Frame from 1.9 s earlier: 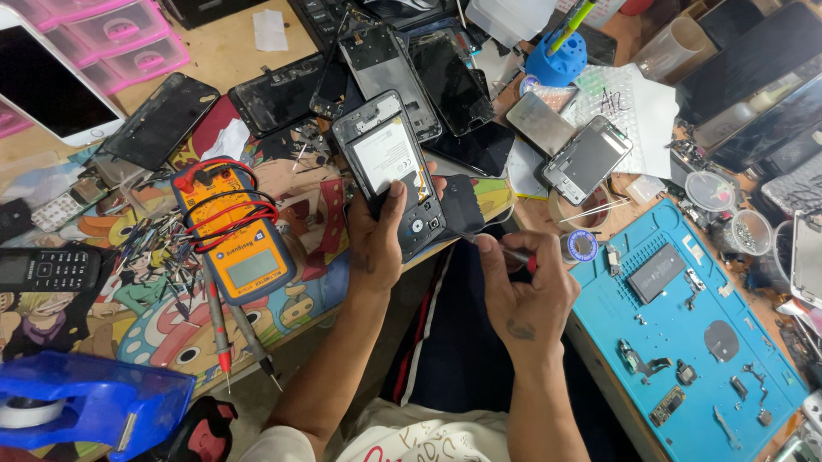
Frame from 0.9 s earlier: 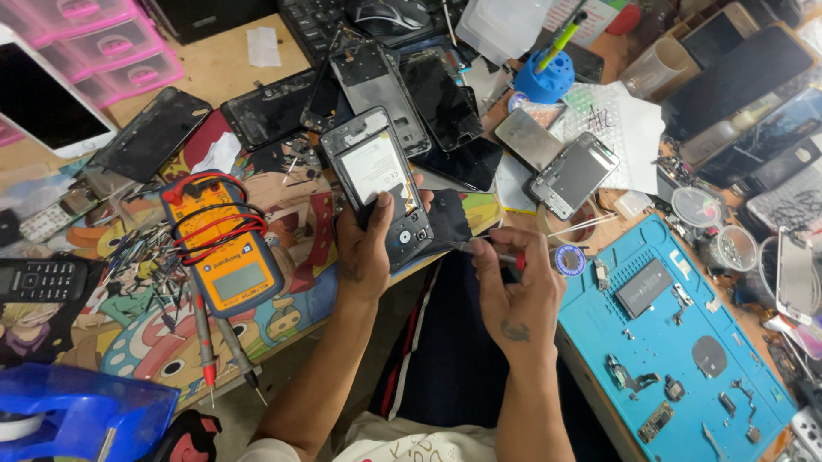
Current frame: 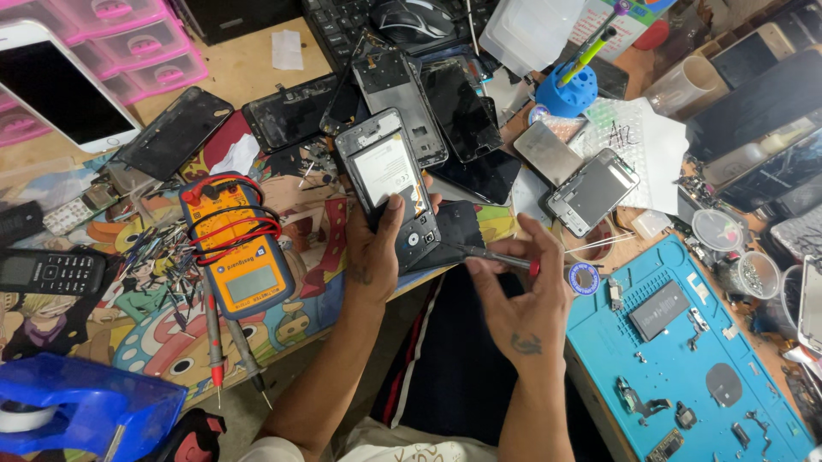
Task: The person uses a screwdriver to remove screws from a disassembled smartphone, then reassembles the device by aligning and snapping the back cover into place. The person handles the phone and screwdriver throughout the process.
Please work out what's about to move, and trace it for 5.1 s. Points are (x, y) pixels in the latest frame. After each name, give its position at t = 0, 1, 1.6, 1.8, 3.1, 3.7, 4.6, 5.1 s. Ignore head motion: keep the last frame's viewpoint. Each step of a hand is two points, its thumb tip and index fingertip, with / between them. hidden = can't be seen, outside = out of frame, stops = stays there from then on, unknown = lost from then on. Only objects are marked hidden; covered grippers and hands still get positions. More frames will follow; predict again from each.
opened black smartphone with white battery: (388, 190) (394, 189) (397, 186) (391, 184) (383, 183) (362, 181) (382, 184) (399, 185)
precision screwdriver with red cap: (495, 257) (473, 244) (449, 247) (438, 243) (436, 237) (476, 222) (473, 261) (475, 263)
left hand: (398, 193)/(407, 170) (391, 199)/(417, 174) (393, 194)/(425, 175) (385, 188)/(415, 169) (380, 191)/(403, 174) (327, 190)/(379, 160) (346, 188)/(402, 167) (364, 193)/(416, 172)
right hand: (477, 264)/(523, 222) (457, 251)/(463, 239) (449, 258)/(451, 236) (440, 257)/(446, 234) (437, 249)/(443, 228) (487, 237)/(477, 208) (464, 262)/(470, 252) (465, 260)/(470, 253)

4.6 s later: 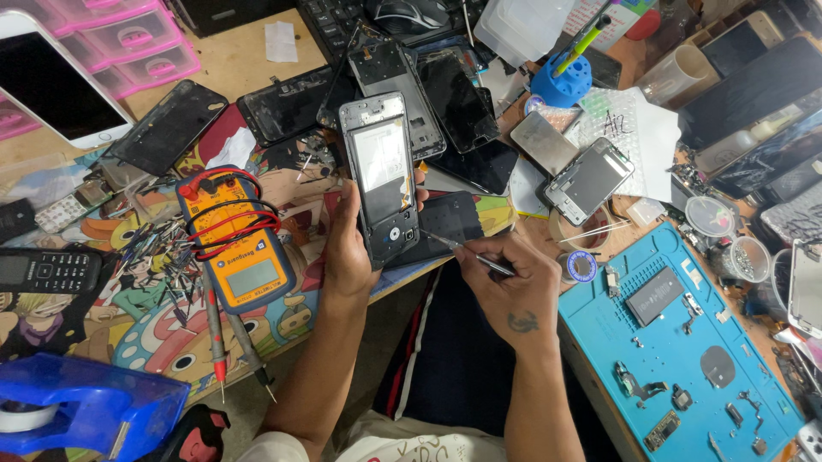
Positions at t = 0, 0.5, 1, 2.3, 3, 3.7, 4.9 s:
opened black smartphone with white battery: (380, 178) (398, 179) (399, 175) (395, 180) (383, 175) (387, 177) (390, 173)
left hand: (344, 182)/(400, 160) (363, 187)/(415, 166) (367, 181)/(416, 166) (359, 183)/(410, 163) (349, 180)/(400, 159) (353, 182)/(403, 161) (360, 181)/(403, 157)
right hand: (463, 257)/(469, 247) (465, 254)/(469, 247) (462, 254)/(465, 235) (470, 265)/(472, 243) (459, 272)/(460, 255) (454, 269)/(455, 254) (458, 268)/(466, 226)

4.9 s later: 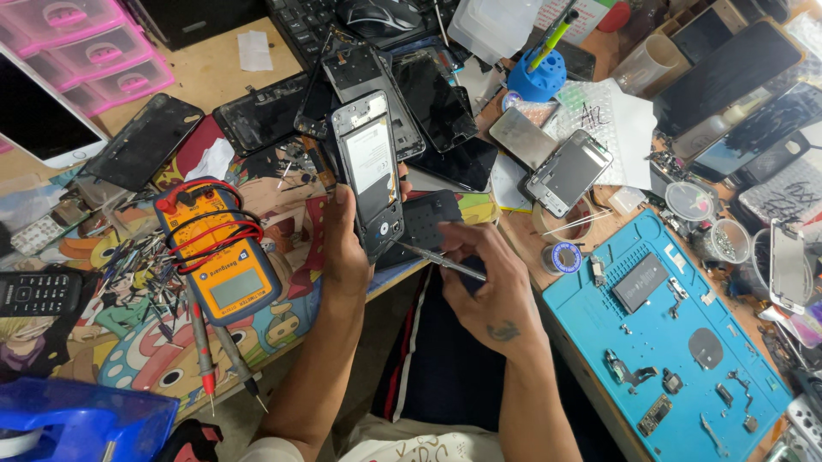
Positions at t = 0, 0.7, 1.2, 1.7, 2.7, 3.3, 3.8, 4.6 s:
opened black smartphone with white battery: (369, 176) (365, 176) (363, 175) (382, 197) (520, 241) (657, 294) (701, 303) (441, 212)
precision screwdriver with red cap: (446, 262) (451, 263) (448, 264) (468, 232) (587, 325) (692, 380) (722, 390) (510, 266)
left hand: (339, 185)/(381, 159) (335, 187)/(380, 160) (332, 186)/(377, 157) (339, 195)/(403, 177) (487, 230)/(536, 226) (639, 286)/(662, 293) (684, 293)/(701, 303) (415, 216)/(454, 208)
right hand: (441, 266)/(445, 224) (449, 276)/(442, 262) (444, 278)/(440, 261) (472, 249)/(479, 231) (580, 326)/(591, 320) (685, 370)/(687, 367) (716, 380)/(717, 374) (504, 266)/(508, 262)

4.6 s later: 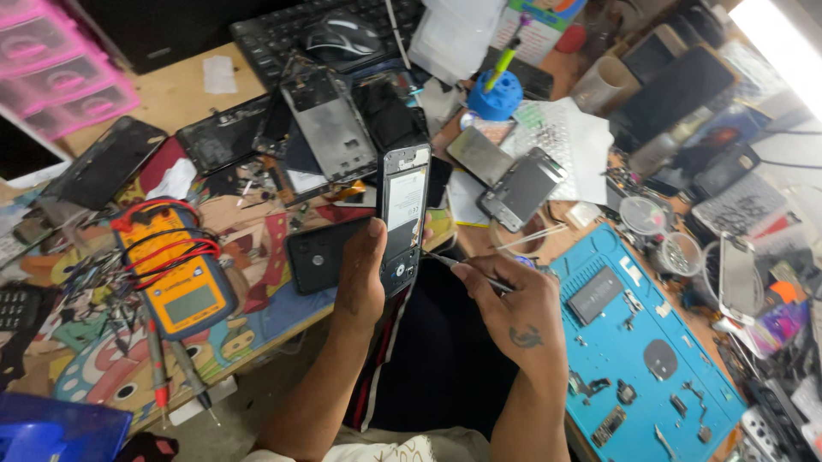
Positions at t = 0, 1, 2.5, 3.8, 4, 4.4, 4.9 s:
opened black smartphone with white battery: (403, 218) (334, 202) (372, 212) (403, 195) (397, 195) (390, 197) (388, 214)
precision screwdriver with red cap: (470, 272) (403, 244) (449, 254) stops
left hand: (375, 221)/(418, 216) (300, 204)/(351, 201) (340, 203)/(385, 205) (377, 190)/(411, 193) (373, 189)/(406, 194) (364, 191)/(398, 193) (358, 208)/(396, 213)
right hand: (464, 272)/(469, 268) (401, 256)/(405, 214) (443, 256)/(449, 243) (436, 267)/(459, 224) (441, 261)/(457, 215) (437, 266)/(441, 249) (441, 263)/(441, 249)

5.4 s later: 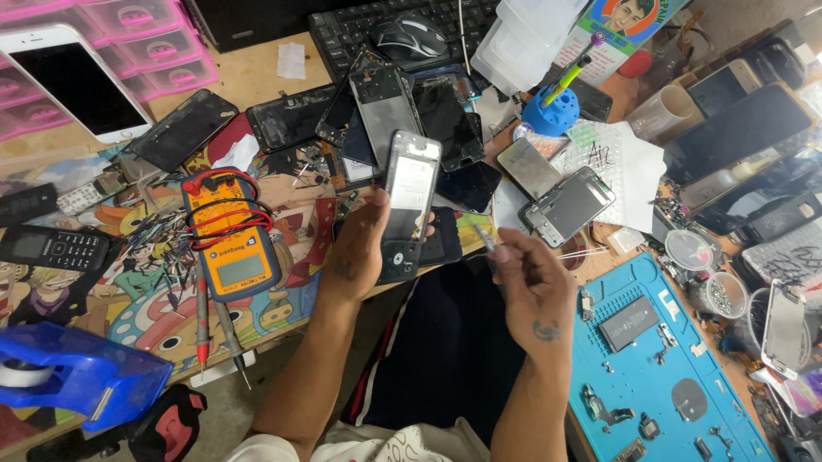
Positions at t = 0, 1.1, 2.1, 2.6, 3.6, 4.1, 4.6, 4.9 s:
opened black smartphone with white battery: (408, 205) (442, 214) (437, 197) (423, 192) (409, 190) (406, 186) (400, 185) (381, 179)
precision screwdriver with red cap: (485, 239) (516, 249) (517, 227) (506, 283) (471, 265) stops
left hand: (375, 193)/(415, 199) (409, 210)/(432, 215) (434, 236)/(440, 227) (422, 236)/(423, 229) (408, 237)/(412, 224) (401, 233)/(402, 214) (395, 231)/(399, 217) (380, 223)/(383, 206)
right hand: (503, 250)/(500, 237) (489, 252)/(477, 235) (509, 245)/(514, 218) (493, 278)/(501, 263) (470, 275)/(471, 247) (466, 262)/(468, 255) (452, 271)/(464, 240) (460, 267)/(459, 247)

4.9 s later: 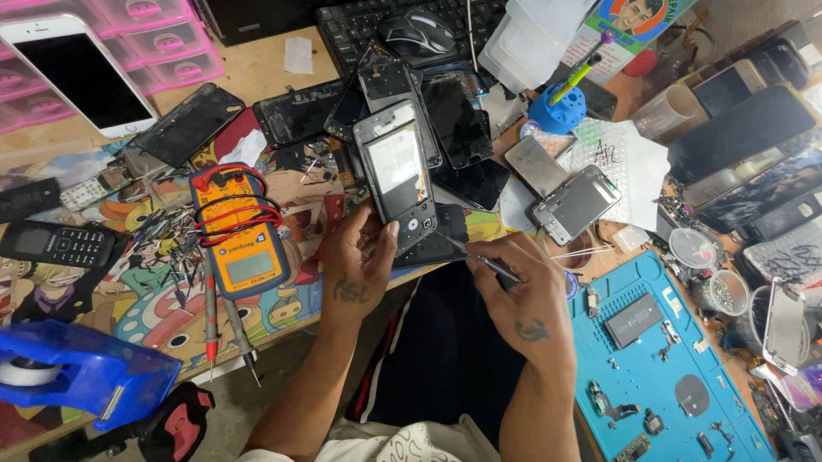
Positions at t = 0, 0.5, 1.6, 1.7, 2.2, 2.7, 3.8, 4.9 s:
opened black smartphone with white battery: (396, 177) (354, 166) (367, 173) (372, 173) (392, 177) (408, 175) (399, 167) (384, 166)
precision screwdriver with red cap: (485, 261) (468, 271) (463, 261) (458, 264) (460, 269) (475, 259) (469, 252) (466, 234)
left hand: (394, 221)/(396, 204) (364, 212)/(366, 205) (376, 220)/(378, 216) (380, 221)/(381, 215) (397, 227)/(401, 214) (410, 228)/(412, 216) (403, 221)/(405, 201) (397, 213)/(399, 211)
right hand: (475, 266)/(474, 246) (469, 280)/(467, 261) (464, 268)/(452, 238) (449, 274)/(447, 243) (450, 277)/(444, 249) (465, 247)/(477, 245) (468, 259)/(475, 218) (456, 247)/(466, 226)

